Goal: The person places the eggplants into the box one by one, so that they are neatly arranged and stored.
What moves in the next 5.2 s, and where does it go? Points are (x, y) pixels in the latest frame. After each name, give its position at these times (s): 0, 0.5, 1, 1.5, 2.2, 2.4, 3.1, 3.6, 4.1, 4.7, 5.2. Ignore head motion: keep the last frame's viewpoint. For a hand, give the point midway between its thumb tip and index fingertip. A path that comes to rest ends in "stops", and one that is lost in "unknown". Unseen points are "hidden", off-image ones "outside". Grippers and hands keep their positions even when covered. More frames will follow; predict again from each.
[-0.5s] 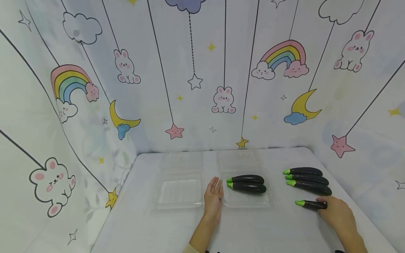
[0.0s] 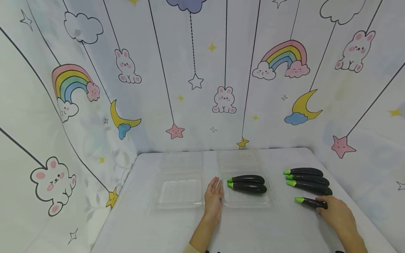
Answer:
dark purple eggplant with green stem: (315, 204) (314, 200) (311, 196) (306, 193) (299, 190) (296, 188) (286, 184) (279, 184) (274, 183) (268, 183) (264, 183)
right hand: (320, 207) (320, 203) (316, 199) (311, 194) (303, 191) (301, 190) (290, 186) (284, 186) (277, 185) (271, 185) (267, 184)

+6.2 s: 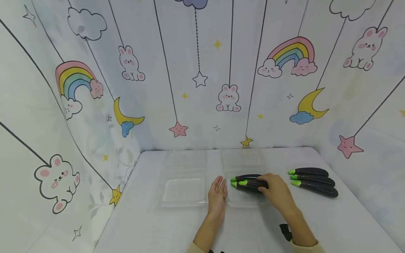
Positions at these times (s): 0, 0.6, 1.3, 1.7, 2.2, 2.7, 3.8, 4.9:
dark purple eggplant with green stem: (257, 183) (253, 188) (251, 192) (251, 195) (251, 195) (251, 196) (254, 197) (254, 197)
left hand: (224, 185) (225, 185) (224, 185) (225, 184) (225, 184) (225, 185) (224, 176) (222, 168)
right hand: (260, 185) (255, 189) (253, 194) (253, 197) (253, 196) (252, 193) (268, 173) (273, 164)

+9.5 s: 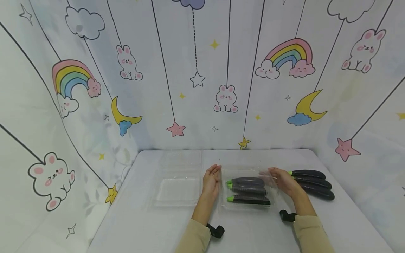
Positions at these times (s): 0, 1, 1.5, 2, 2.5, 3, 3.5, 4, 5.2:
dark purple eggplant with green stem: (249, 200) (249, 200) (249, 200) (249, 200) (249, 200) (249, 200) (250, 201) (250, 201) (252, 190)
clear plastic clamshell box: (247, 188) (248, 190) (248, 190) (248, 190) (248, 190) (248, 191) (248, 191) (249, 191) (251, 180)
left hand: (219, 172) (218, 172) (218, 178) (219, 188) (223, 201) (225, 205) (225, 206) (225, 205) (229, 195)
right hand: (269, 172) (271, 174) (275, 181) (279, 193) (281, 202) (280, 209) (280, 210) (281, 208) (283, 197)

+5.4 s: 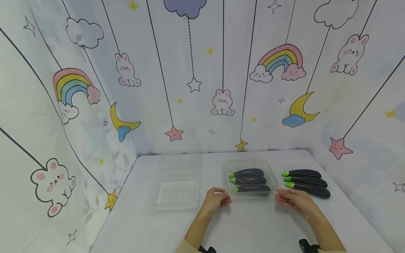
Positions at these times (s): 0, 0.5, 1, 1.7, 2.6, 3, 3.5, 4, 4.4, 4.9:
dark purple eggplant with green stem: (251, 188) (252, 182) (252, 179) stops
clear plastic clamshell box: (249, 179) (249, 173) (250, 170) stops
left hand: (228, 193) (229, 186) (230, 181) (226, 183) (194, 180) (175, 181) (155, 187) (150, 191) stops
right hand: (280, 193) (279, 186) (279, 182) (290, 182) (304, 185) (307, 188) (310, 190) (315, 190) stops

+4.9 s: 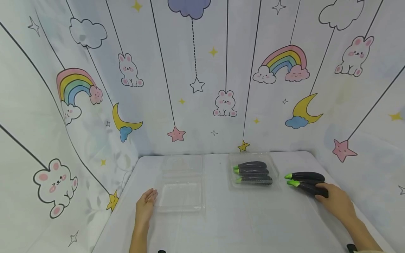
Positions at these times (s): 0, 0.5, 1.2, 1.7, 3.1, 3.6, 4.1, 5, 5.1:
dark purple eggplant with green stem: (312, 189) (315, 185) (309, 180) (301, 178) (276, 174) (266, 171) (255, 172) (241, 173) (239, 173)
clear plastic clamshell box: (181, 192) (182, 192) (184, 194) (186, 194) (188, 194) (190, 195) (192, 196) stops
left hand: (153, 194) (154, 195) (157, 195) (158, 196) (161, 197) (163, 197) (165, 197) stops
right hand: (320, 193) (323, 189) (314, 184) (306, 182) (281, 177) (271, 175) (259, 175) (246, 176) (245, 176)

